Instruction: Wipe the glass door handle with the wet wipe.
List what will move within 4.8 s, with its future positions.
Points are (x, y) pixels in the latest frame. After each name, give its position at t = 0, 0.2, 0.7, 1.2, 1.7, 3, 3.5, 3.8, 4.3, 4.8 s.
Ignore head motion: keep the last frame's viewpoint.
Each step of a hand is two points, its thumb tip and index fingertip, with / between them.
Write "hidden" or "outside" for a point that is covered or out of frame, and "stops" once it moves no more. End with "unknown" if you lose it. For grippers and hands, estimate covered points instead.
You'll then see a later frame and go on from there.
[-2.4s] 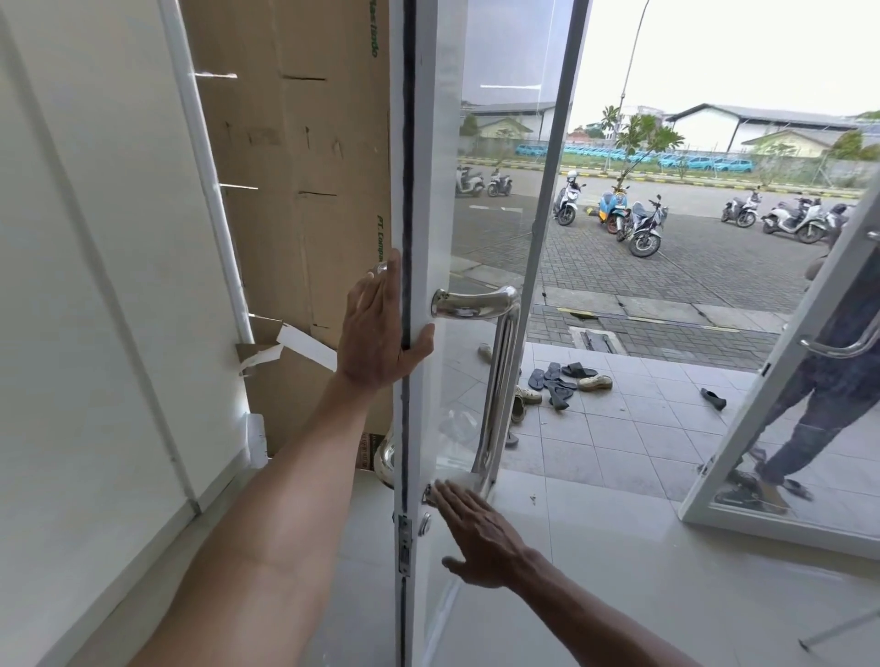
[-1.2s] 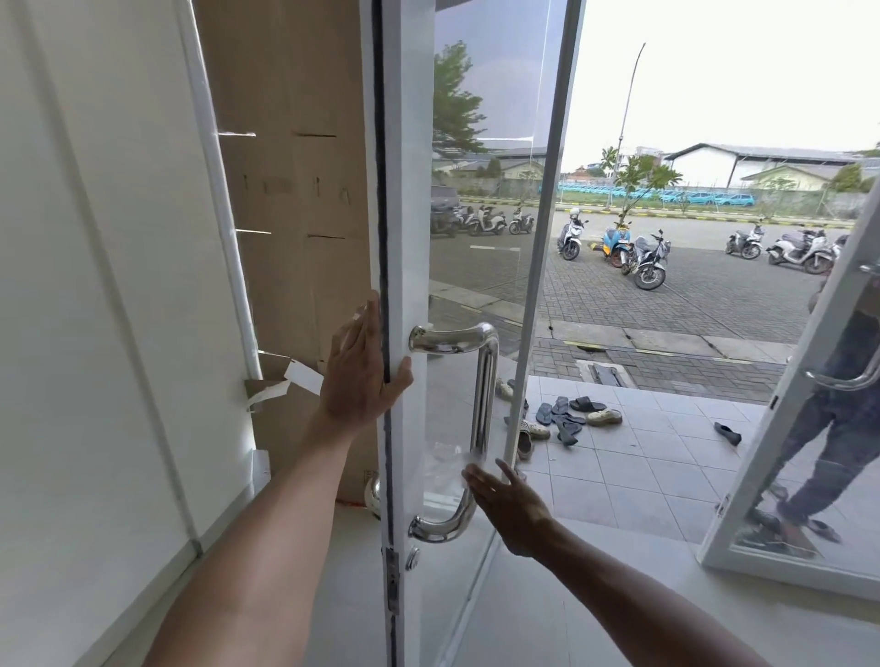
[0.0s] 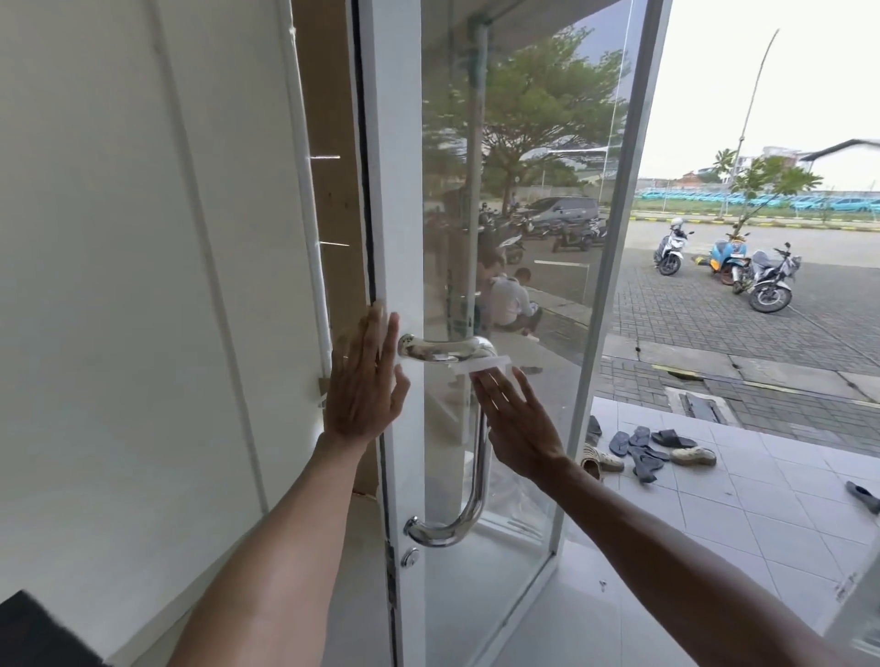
white wet wipe: (481, 364) (490, 359) (418, 327) (440, 323) (447, 320) (429, 428) (407, 495) (389, 505) (445, 453) (445, 348)
glass door with chrome handle: (498, 323) (506, 319) (514, 317) (509, 309) (500, 308) (497, 305) (501, 309) (504, 306) stops
left hand: (395, 367)/(390, 314) (393, 373)/(402, 324) (384, 385)/(394, 327) (381, 378)/(384, 330) (392, 370)/(393, 328) (381, 358)/(378, 320) stops
right hand: (508, 424)/(483, 375) (490, 429)/(478, 372) (403, 397)/(405, 340) (426, 386)/(428, 339) (424, 371)/(449, 327) (440, 439)/(428, 440) (415, 519)/(406, 505) (410, 519)/(400, 500) (444, 455)/(429, 438) (443, 394)/(447, 342)

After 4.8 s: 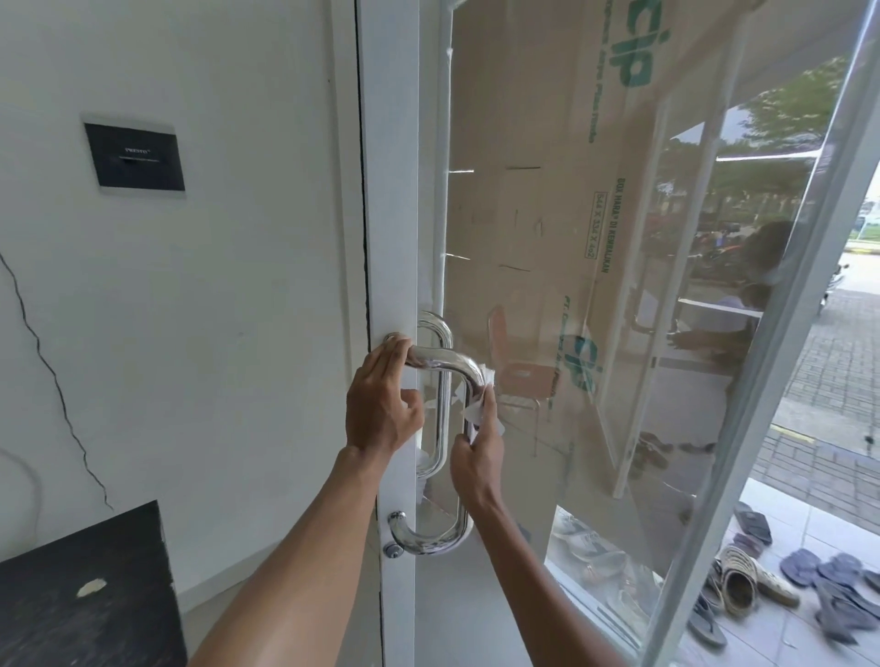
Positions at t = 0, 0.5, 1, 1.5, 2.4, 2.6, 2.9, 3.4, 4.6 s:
white wet wipe: (483, 393) (443, 341) (435, 346) (469, 371) (466, 364) (466, 421) (462, 478) (447, 545) (462, 545)
left hand: (400, 395)/(406, 344) (402, 394)/(404, 344) (389, 396)/(402, 338) (390, 391)/(405, 340) (393, 388)/(406, 338) (393, 388)/(404, 339) (399, 384)/(406, 338) (395, 466)/(405, 442) (445, 565)/(470, 524)
right hand: (466, 449)/(488, 386) (426, 383)/(433, 334) (446, 364)/(442, 354) (453, 390)/(475, 371) (446, 370)/(466, 370) (451, 420)/(473, 439) (448, 481)/(462, 493) (439, 521)/(455, 522) (475, 552)/(474, 526)

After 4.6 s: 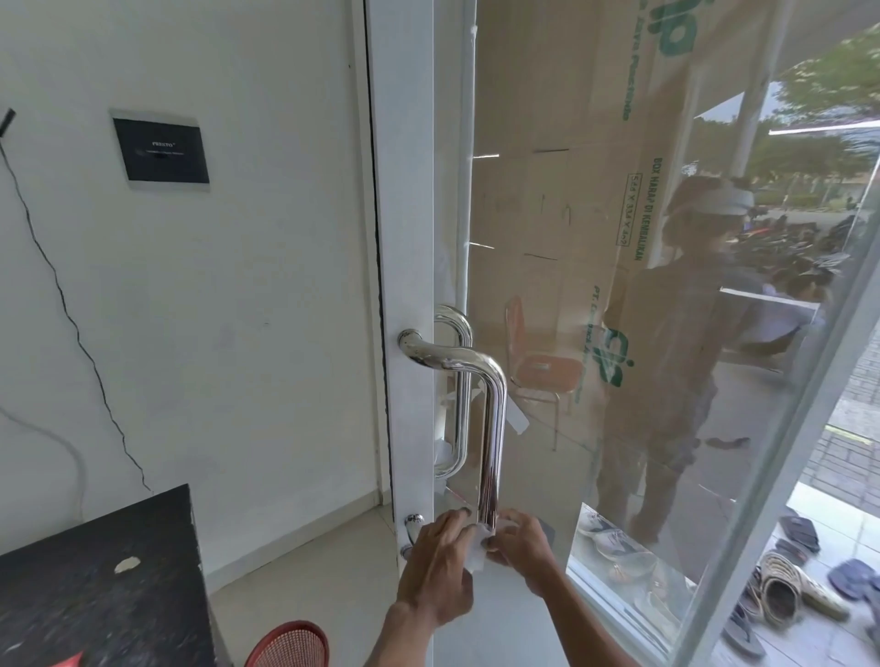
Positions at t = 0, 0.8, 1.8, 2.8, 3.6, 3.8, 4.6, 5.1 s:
white wet wipe: (477, 546) (466, 546) (435, 548) (436, 547) (494, 439) (493, 447) (509, 456) (491, 486)
left hand: (458, 567)/(485, 525) (448, 583)/(448, 516) (426, 589)/(430, 518) (438, 585)/(425, 527) (490, 446)/(502, 454) (495, 462)/(502, 440) (519, 506)/(469, 439) (408, 483)/(381, 424)
right hand: (491, 553)/(491, 526) (471, 523)/(478, 519) (472, 524)/(476, 520) (477, 509)/(484, 501) (523, 500)/(517, 483) (535, 483)/(529, 469) (502, 467)/(508, 468) (492, 487)/(496, 484)

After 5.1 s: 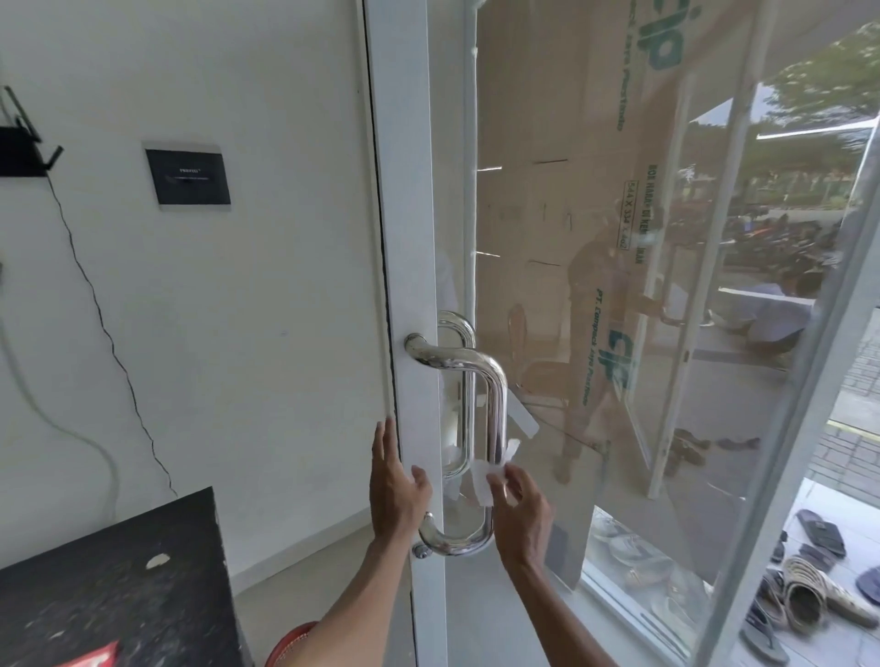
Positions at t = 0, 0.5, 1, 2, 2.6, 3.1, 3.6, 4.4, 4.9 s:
white wet wipe: (491, 474) (488, 495) (470, 532) (475, 353) (416, 334) (410, 322) (483, 354) (480, 484) (394, 529)
glass door with chrome handle: (595, 344) (597, 343) (592, 337) (588, 336) (589, 334) (591, 332) (587, 332) (583, 328) (571, 330)
left hand: (414, 472)/(389, 418) (420, 450)/(397, 401) (412, 434)/(384, 395) (421, 421)/(385, 379) (407, 415)/(395, 391) (407, 416)/(397, 393) (397, 410)/(395, 392) (397, 402)/(396, 387) (391, 427)/(393, 388)
right hand: (492, 475)/(495, 472) (483, 499)/(491, 506) (469, 523)/(476, 530) (459, 363)/(471, 338) (425, 355)/(435, 341) (425, 343)/(413, 346) (466, 369)/(480, 357) (460, 487)/(472, 499) (394, 520)/(399, 529)

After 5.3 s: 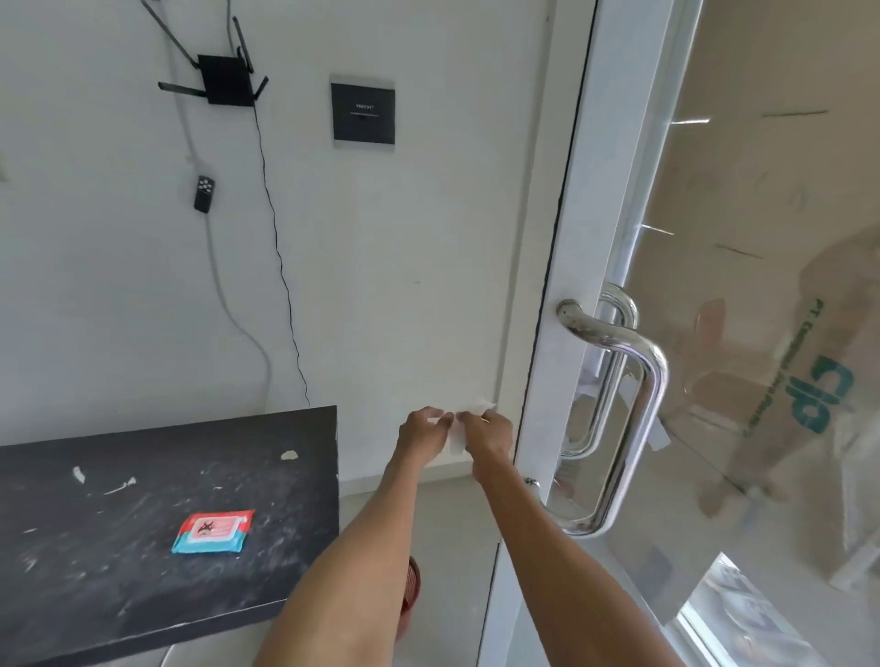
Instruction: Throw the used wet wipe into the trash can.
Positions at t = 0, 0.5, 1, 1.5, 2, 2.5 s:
white wet wipe: (457, 429) (407, 382) (408, 470) (396, 570) (389, 605) hidden
left hand: (449, 414)/(444, 413) (403, 395)/(401, 387) (409, 475)/(406, 476) (395, 571)/(395, 573) (392, 607)/(389, 594) (394, 606)/(389, 594)
right hand: (462, 418)/(462, 423) (403, 383)/(404, 385) (407, 469)/(404, 451) (400, 575)/(396, 579) (390, 612)/(387, 597) (391, 606)/(389, 594)

